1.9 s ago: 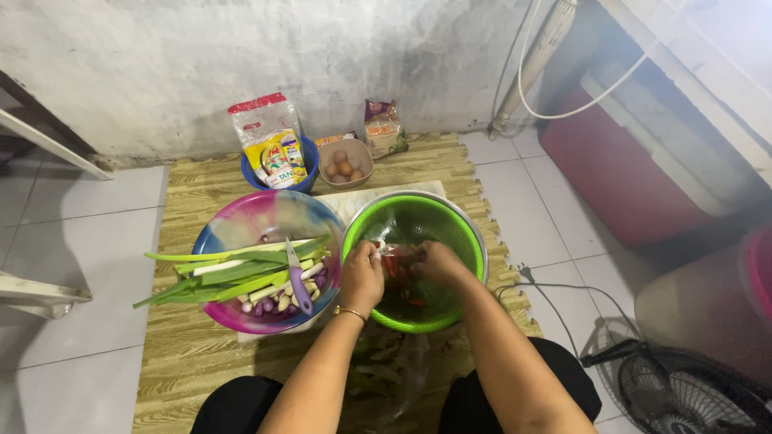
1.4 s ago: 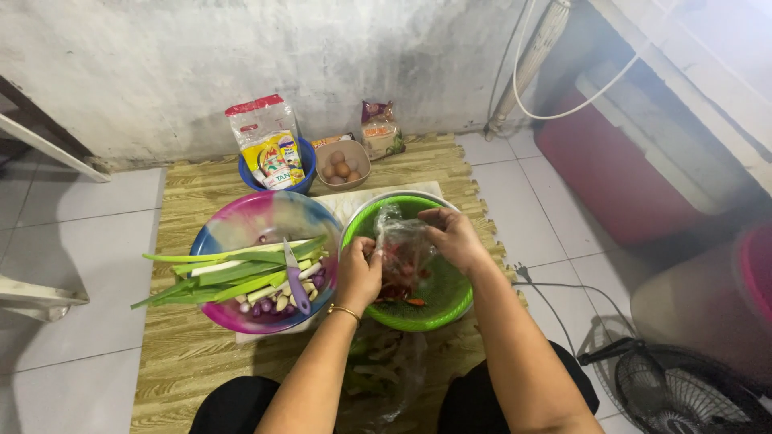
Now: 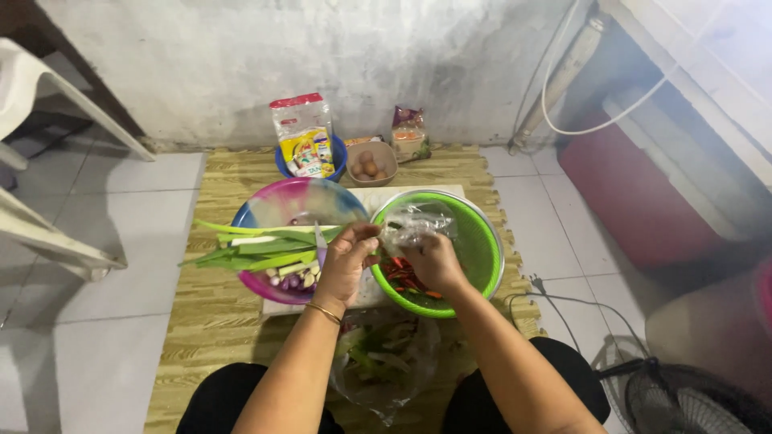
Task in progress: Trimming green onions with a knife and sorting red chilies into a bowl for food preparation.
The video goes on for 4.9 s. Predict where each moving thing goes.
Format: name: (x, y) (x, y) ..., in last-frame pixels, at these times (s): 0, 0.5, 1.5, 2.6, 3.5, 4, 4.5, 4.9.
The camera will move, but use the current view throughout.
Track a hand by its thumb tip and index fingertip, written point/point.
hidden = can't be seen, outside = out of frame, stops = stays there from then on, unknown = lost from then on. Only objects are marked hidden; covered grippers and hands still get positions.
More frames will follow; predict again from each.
purple-handled knife: (320, 245) (320, 245) (320, 245) (320, 245) (354, 238) (378, 233) (375, 248) (387, 257)
small clear plastic bag: (414, 228) (355, 269) hidden hidden hidden hidden hidden hidden
small purple shallot: hidden hidden hidden (328, 262) (307, 239) (349, 247) (361, 263) (369, 268)
left hand: (377, 239)/(376, 228) (353, 282)/(353, 282) (295, 271)/(297, 268) (311, 238)/(334, 240) (307, 236)/(300, 223) (348, 242)/(343, 235) (362, 263)/(355, 258) (360, 267)/(354, 262)
right hand: (400, 246)/(405, 249) (352, 288)/(354, 275) (377, 350)/(380, 340) (334, 236)/(321, 235) (325, 254)/(332, 246) (363, 262)/(366, 247) (361, 273)/(363, 267) (381, 257)/(377, 265)

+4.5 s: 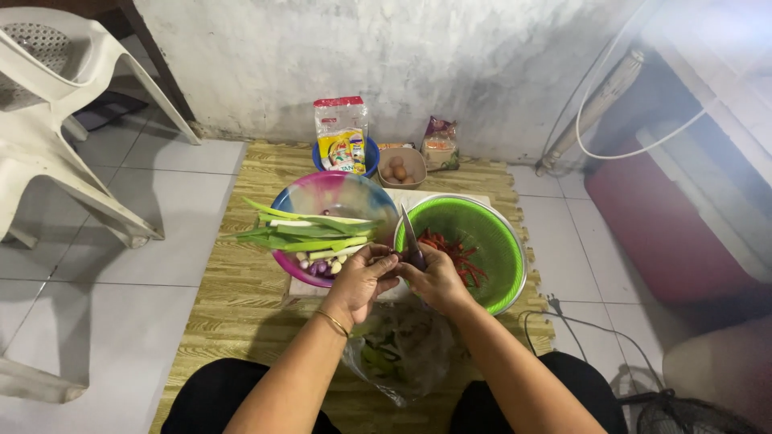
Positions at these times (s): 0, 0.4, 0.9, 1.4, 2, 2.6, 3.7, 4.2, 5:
purple-handled knife: (413, 244) (424, 258) (420, 275) (408, 282) (402, 296) (407, 303) (411, 309) (396, 320) (397, 316)
small purple shallot: (396, 257) (403, 263) (406, 268) (390, 275) (392, 282) (397, 296) (397, 303) (382, 296) (387, 296)
left hand: (397, 256)/(390, 252) (395, 261)/(389, 255) (409, 277)/(410, 269) (394, 268)/(391, 261) (397, 286)/(391, 275) (399, 295)/(395, 285) (389, 304)/(390, 292) (379, 305)/(381, 287) (385, 299)/(382, 292)
right hand: (395, 266)/(397, 261) (415, 253)/(410, 261) (407, 281)/(411, 292) (421, 272)/(403, 265) (412, 305)/(398, 272) (412, 307)/(402, 288) (418, 307)/(407, 291) (406, 325)/(397, 311) (405, 317)/(397, 287)

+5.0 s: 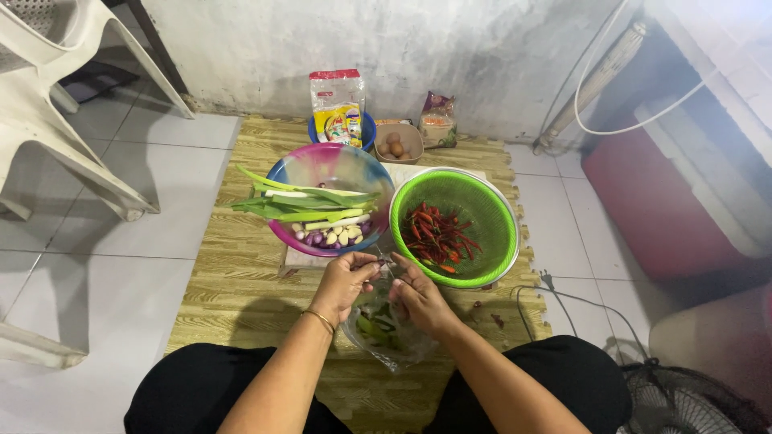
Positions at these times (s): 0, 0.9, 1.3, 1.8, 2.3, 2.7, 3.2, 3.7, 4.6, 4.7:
purple-handled knife: (391, 274) (396, 278) (399, 280) (395, 281) (397, 278) (399, 276) (400, 274) (380, 290) (385, 284) (383, 281)
small purple shallot: (381, 264) (383, 268) (380, 265) (379, 263) (379, 265) (371, 276) (366, 274) (352, 258) (357, 266) (359, 268)
left hand: (379, 267)/(376, 260) (385, 272)/(380, 261) (381, 266)/(382, 253) (382, 267)/(382, 251) (379, 265)/(381, 249) (376, 263)/(378, 252) (372, 259)/(375, 248) (351, 247)/(351, 239) (363, 259)/(364, 253) (364, 262)/(365, 256)
right hand: (398, 284)/(391, 255) (401, 277)/(391, 261) (403, 273)/(392, 259) (400, 283)/(386, 258) (402, 279)/(390, 259) (404, 277)/(392, 257) (406, 275)/(392, 255) (390, 294)/(377, 282) (388, 301)/(385, 304) (379, 302)/(382, 301)

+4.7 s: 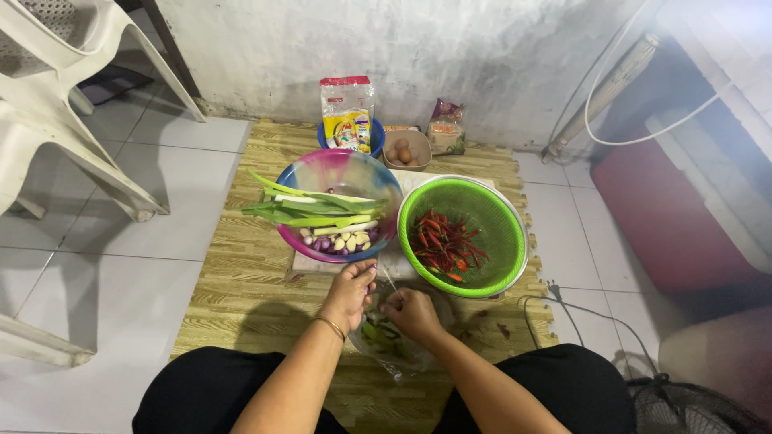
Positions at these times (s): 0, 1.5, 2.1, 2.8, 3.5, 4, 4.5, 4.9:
purple-handled knife: (393, 288) (391, 232) (388, 238) (391, 244) (392, 249) stops
small purple shallot: (369, 275) (372, 236) (383, 239) (382, 239) (384, 244) (386, 247) stops
left hand: (374, 269)/(375, 263) (366, 236)/(360, 232) (386, 244)/(376, 234) (389, 245)/(379, 236) (382, 240)/(382, 244) (389, 245)/(386, 247) (387, 243)/(387, 241) (387, 251)/(389, 244)
right hand: (388, 309)/(392, 308) (407, 240)/(384, 234) (403, 256)/(390, 231) (400, 262)/(388, 235) (405, 262)/(391, 239) (407, 261)/(395, 244) stops

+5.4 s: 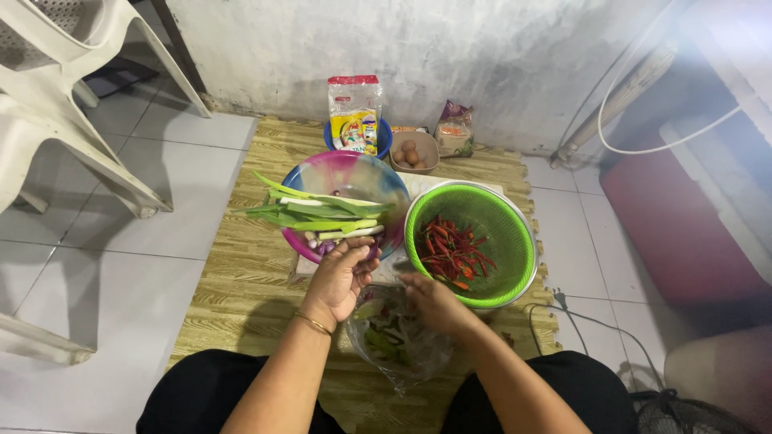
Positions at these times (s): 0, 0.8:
left hand: (366, 249)/(368, 241) (394, 263)/(386, 249)
right hand: (407, 292)/(399, 280) (409, 280)/(402, 249)

